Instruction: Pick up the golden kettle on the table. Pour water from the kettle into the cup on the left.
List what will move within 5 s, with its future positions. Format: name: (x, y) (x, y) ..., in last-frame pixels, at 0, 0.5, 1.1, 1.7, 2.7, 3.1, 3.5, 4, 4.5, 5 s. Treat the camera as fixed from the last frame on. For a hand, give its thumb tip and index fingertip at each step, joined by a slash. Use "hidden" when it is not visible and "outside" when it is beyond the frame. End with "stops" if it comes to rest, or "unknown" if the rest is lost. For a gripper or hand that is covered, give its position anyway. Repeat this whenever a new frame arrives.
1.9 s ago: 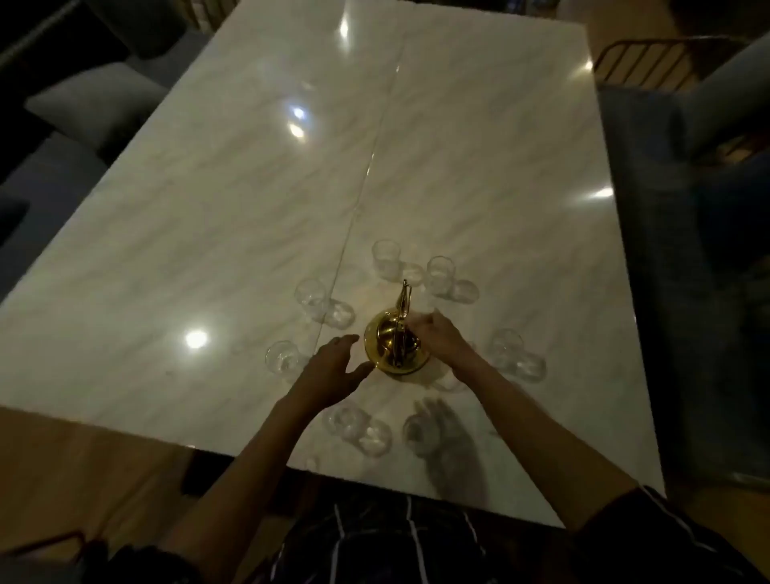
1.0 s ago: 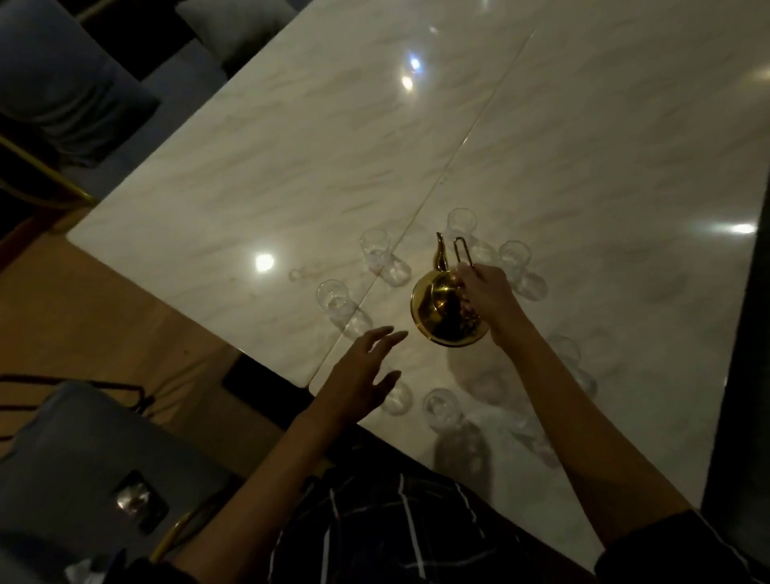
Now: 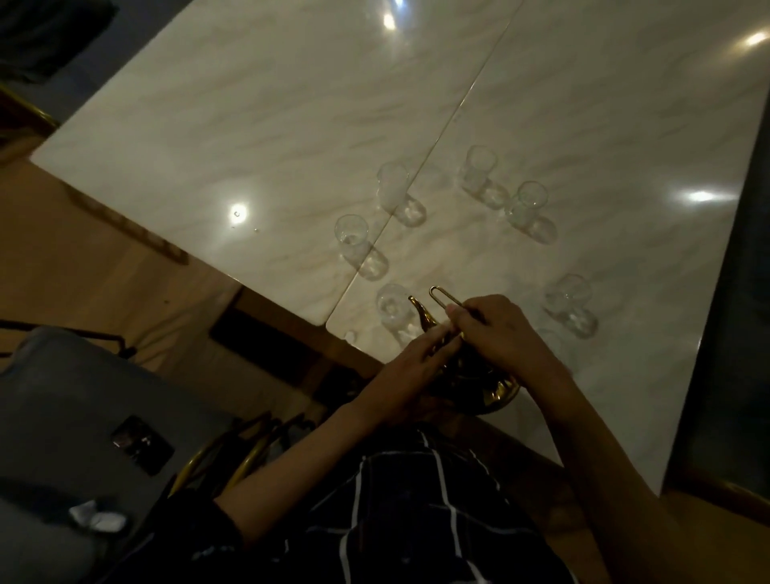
golden kettle: (473, 370) (483, 374) (494, 382) (497, 378) (492, 366) (490, 367) (490, 368) (489, 365) (492, 358) (493, 355)
left hand: (464, 387)/(470, 338) (466, 403)/(473, 335) (473, 409)/(484, 341) (477, 406)/(484, 337) (471, 394)/(477, 328) (467, 393)/(475, 329) (467, 393)/(474, 330) (468, 391)/(475, 328) (470, 384)/(477, 323) (468, 381)/(477, 320)
right hand: (450, 303)/(455, 334) (460, 305)/(466, 336) (472, 309)/(478, 342) (470, 305)/(476, 339) (463, 295)/(473, 331) (460, 294)/(470, 331) (460, 296)/(469, 333) (459, 294)/(468, 331) (459, 287)/(471, 324) (459, 286)/(471, 322)

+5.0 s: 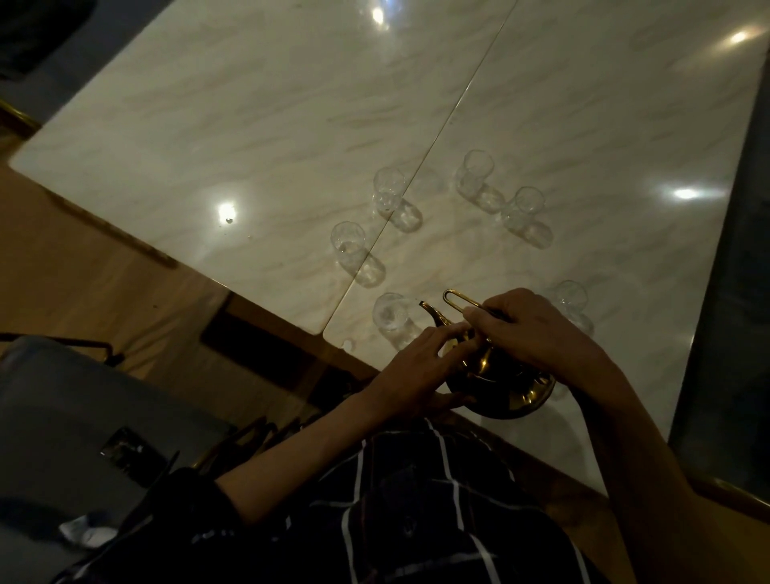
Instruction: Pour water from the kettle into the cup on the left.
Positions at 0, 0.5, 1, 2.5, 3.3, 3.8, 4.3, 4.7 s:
golden kettle: (498, 372) (498, 376) (498, 384) (500, 378) (498, 371) (507, 352) (495, 328) (449, 279)
left hand: (472, 397)/(480, 335) (472, 399)/(480, 338) (473, 406)/(478, 345) (472, 401)/(480, 340) (473, 395)/(480, 335) (493, 379)/(488, 316) (483, 359)/(471, 295) (445, 311)/(426, 246)
right hand: (464, 304)/(476, 339) (464, 308)/(479, 344) (464, 316)/(476, 352) (465, 311)/(479, 348) (467, 308)/(478, 343) (491, 291)/(495, 325) (470, 267)/(479, 300) (415, 214)/(429, 248)

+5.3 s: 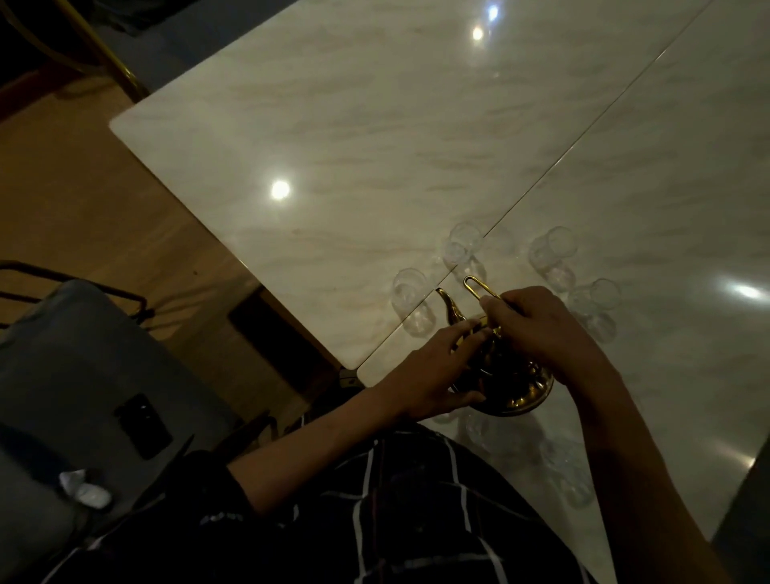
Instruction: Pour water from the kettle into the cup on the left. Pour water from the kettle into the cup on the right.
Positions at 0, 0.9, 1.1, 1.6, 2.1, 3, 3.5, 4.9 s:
golden kettle: (502, 366) (521, 372) (524, 371) (522, 370) (517, 368) (518, 367) (519, 367) (496, 342)
left hand: (482, 393)/(486, 324) (502, 399)/(502, 327) (504, 397)/(503, 326) (503, 397)/(503, 322) (499, 395)/(498, 320) (499, 393)/(498, 319) (499, 393)/(500, 318) (492, 374)/(491, 303)
right hand: (484, 294)/(490, 332) (497, 297)/(504, 335) (500, 297)/(509, 335) (497, 296)/(506, 334) (491, 292)/(499, 331) (492, 291)/(500, 327) (494, 290)/(501, 328) (496, 274)/(498, 315)

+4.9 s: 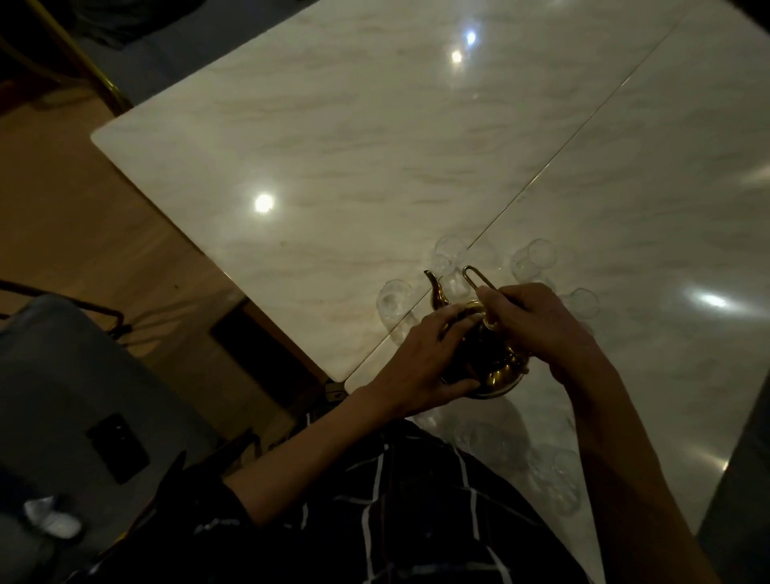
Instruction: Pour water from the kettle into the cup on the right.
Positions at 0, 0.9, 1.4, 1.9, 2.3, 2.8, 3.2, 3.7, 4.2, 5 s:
golden kettle: (482, 350) (525, 309) (533, 299) (551, 296) (557, 300) stops
left hand: (479, 382)/(476, 312) (507, 333)/(520, 271) (518, 325)/(527, 263) (538, 327)/(544, 259) (544, 330)/(549, 261) stops
right hand: (481, 284)/(484, 324) (530, 236)/(517, 265) (532, 225)/(523, 254) (551, 216)/(544, 248) (556, 216)/(548, 250) (555, 216)/(551, 248) stops

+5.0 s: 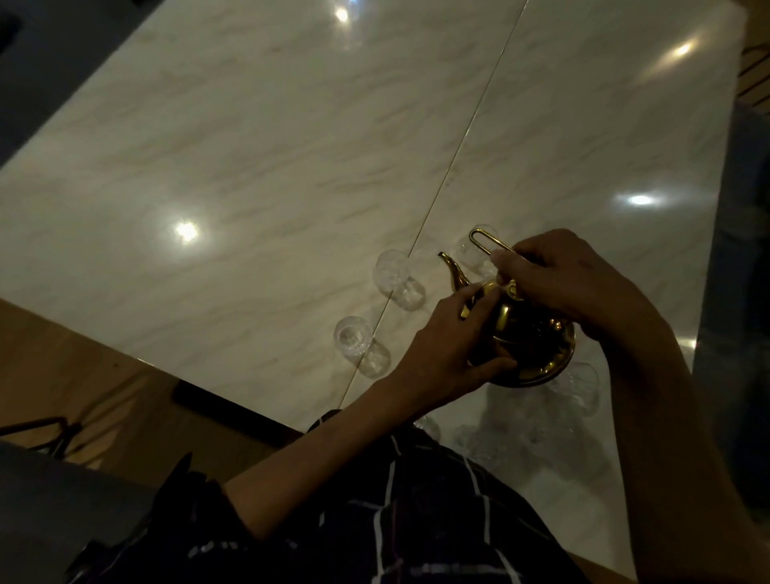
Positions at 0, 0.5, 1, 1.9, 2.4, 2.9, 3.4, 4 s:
golden kettle: (519, 332) (516, 332) (505, 331) (475, 328) (470, 334) (545, 349) (570, 317) (588, 307)
left hand: (511, 360)/(497, 284) (509, 360)/(495, 284) (500, 359)/(486, 285) (466, 352)/(460, 289) (462, 357)/(466, 294) (533, 369)/(532, 302) (559, 332)/(557, 275) (578, 322)/(569, 264)
right hand: (493, 248)/(501, 286) (489, 247)/(496, 285) (479, 251)/(482, 285) (457, 261)/(467, 295) (478, 276)/(470, 303) (555, 277)/(543, 285) (575, 245)/(565, 254) (586, 229)/(577, 240)

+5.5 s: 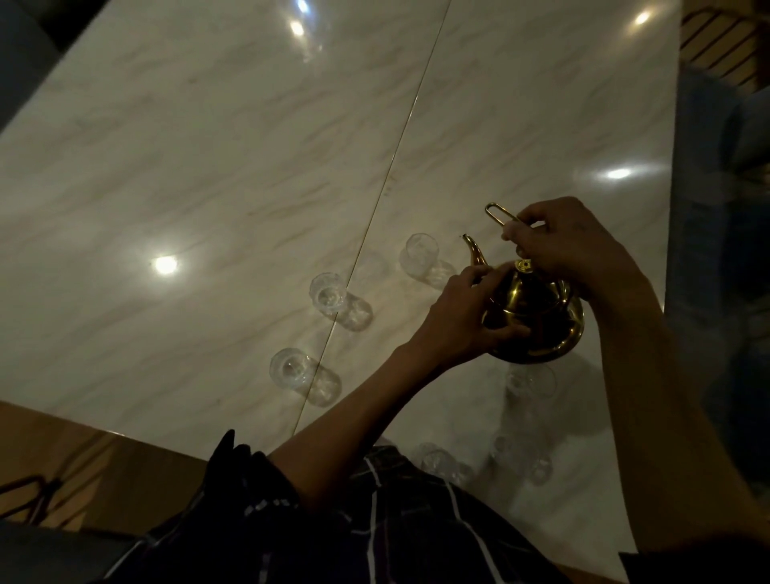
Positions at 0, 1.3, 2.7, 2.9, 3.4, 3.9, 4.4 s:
golden kettle: (531, 312) (533, 310) (526, 316) (522, 315) (514, 317) (509, 323) (547, 365)
left hand: (523, 329)/(508, 261) (522, 327)/(509, 261) (516, 332)/(501, 267) (512, 331)/(499, 268) (505, 333)/(492, 270) (499, 340)/(489, 280) (536, 382)/(534, 318)
right hand: (505, 222)/(504, 230) (504, 222)/(503, 229) (497, 230)/(495, 235) (495, 230)/(493, 237) (492, 235)/(488, 245) (501, 249)/(493, 258) (553, 288)/(545, 299)

